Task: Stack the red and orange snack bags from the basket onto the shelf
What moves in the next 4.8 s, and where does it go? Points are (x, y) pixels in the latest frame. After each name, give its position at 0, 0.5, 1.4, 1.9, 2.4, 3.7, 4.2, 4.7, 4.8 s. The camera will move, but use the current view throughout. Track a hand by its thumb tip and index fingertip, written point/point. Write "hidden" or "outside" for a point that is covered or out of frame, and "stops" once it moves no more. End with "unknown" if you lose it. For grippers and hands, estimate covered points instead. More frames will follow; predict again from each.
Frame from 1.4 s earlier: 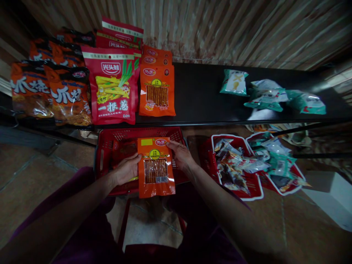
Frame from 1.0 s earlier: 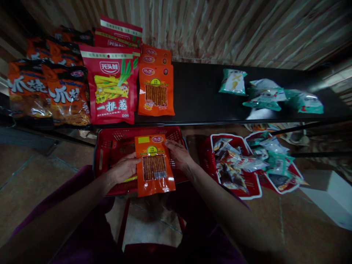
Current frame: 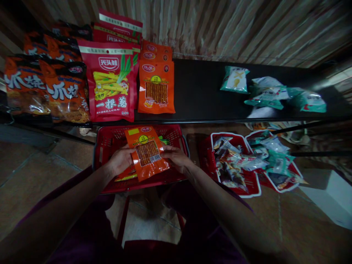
orange spicy stick snack bag: (147, 153) (150, 148) (151, 148) (153, 151) (153, 150) (152, 149) (156, 155) (160, 144) (161, 139)
left hand: (137, 151)/(140, 140) (144, 162)/(147, 148) (147, 166)/(150, 150) (152, 169)/(153, 154) (149, 165)/(152, 156) (145, 159)/(146, 155) (143, 168)/(147, 166) (145, 156)/(149, 155) (145, 153)/(148, 152)
right hand: (160, 156)/(159, 150) (161, 151)/(161, 143) (157, 156)/(158, 141) (151, 154)/(153, 146) (152, 153)/(152, 153) (158, 155)/(162, 154) (165, 169)/(163, 169) (172, 158)/(171, 159) (173, 156)/(171, 157)

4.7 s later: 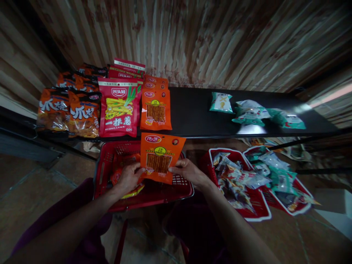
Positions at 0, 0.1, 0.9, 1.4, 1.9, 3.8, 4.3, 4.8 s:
orange spicy stick snack bag: (159, 158) (161, 153) (160, 105) (156, 109) stops
orange spicy stick snack bag: (124, 167) (124, 167) (124, 167) (124, 167) (124, 167) (127, 167) (131, 171) (137, 176)
left hand: (145, 169)/(149, 168) (145, 166)/(149, 165) (147, 117)/(149, 109) (143, 118)/(147, 118) (144, 120)/(145, 120) unknown
right hand: (170, 169)/(170, 171) (171, 167)/(169, 169) (173, 111)/(174, 118) (167, 113)/(167, 117) (166, 115)/(169, 111) (146, 169)/(147, 173) (145, 170)/(145, 169) (145, 170)/(144, 163)

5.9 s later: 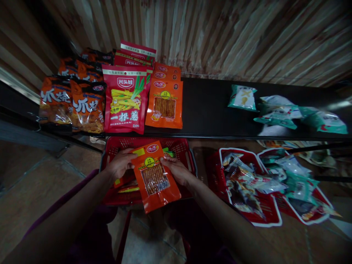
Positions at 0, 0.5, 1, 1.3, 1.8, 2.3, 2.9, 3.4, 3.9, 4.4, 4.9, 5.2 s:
orange spicy stick snack bag: (155, 176) (152, 174) (155, 172) (156, 171) (151, 167) (149, 166) (148, 163) (151, 161) (151, 160) (151, 161) (152, 163) (152, 164)
left hand: (140, 156)/(137, 151) (141, 155)/(138, 152) (142, 158)/(142, 156) (144, 162)/(145, 161) (141, 161)/(143, 160) (139, 159)/(141, 156) (137, 158)/(139, 156) (141, 165)/(144, 159) (143, 167)/(145, 158) (142, 164)/(145, 157) (146, 165)/(147, 160) (151, 168)/(152, 162)

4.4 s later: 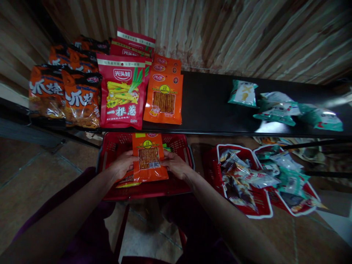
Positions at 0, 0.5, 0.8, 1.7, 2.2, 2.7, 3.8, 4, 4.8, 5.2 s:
orange spicy stick snack bag: (149, 157) (150, 159) (150, 160) (153, 166) (151, 169) (150, 168) (151, 166) (152, 164) (146, 157) (149, 155)
left hand: (140, 159)/(143, 153) (144, 161)/(146, 156) (149, 164)/(150, 158) (139, 155)/(139, 151) (140, 148)/(139, 146) (137, 149)/(136, 146) (141, 158)/(142, 155) (143, 160)/(144, 156) unknown
right hand: (158, 164)/(154, 156) (161, 160)/(159, 146) (155, 162)/(154, 154) (155, 158)/(154, 157) (154, 162)/(154, 161) (154, 157)/(154, 159) (162, 150)/(155, 150) (163, 149)/(157, 148) (156, 169)/(152, 159) (159, 165)/(156, 157)

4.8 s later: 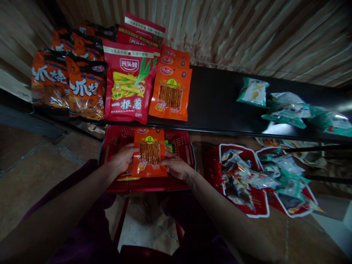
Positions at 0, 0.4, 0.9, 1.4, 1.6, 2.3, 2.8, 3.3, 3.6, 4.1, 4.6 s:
right hand: (159, 165)/(155, 155) (162, 162)/(160, 153) (158, 162)/(157, 152) (159, 164)/(157, 151) (160, 164)/(157, 152) (159, 159)/(160, 153) (156, 160)/(153, 157) (152, 167)/(148, 156) (149, 171)/(150, 154) (157, 162)/(153, 153) (162, 158)/(158, 149)

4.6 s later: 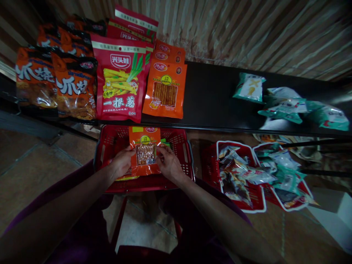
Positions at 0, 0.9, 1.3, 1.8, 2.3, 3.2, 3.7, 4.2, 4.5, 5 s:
orange spicy stick snack bag: (146, 151) (149, 158) (146, 153) (150, 157) (148, 154) (156, 161) (178, 89) (168, 82) (166, 89) (167, 90)
left hand: (139, 150)/(141, 144) (142, 156)/(143, 152) (139, 152)/(142, 146) (146, 153)/(148, 152) (139, 155)/(141, 150) (141, 163)/(140, 162) (153, 104)/(153, 80) (150, 88)/(157, 86) (149, 96)/(153, 96) (151, 97)/(153, 97)
right hand: (157, 157)/(154, 147) (165, 146)/(166, 143) (158, 152)/(158, 144) (147, 165)/(145, 152) (155, 163)/(155, 158) (171, 177)/(166, 175) (192, 105)/(189, 101) (180, 92)/(176, 98) (177, 98)/(178, 106) (178, 98)/(184, 91)

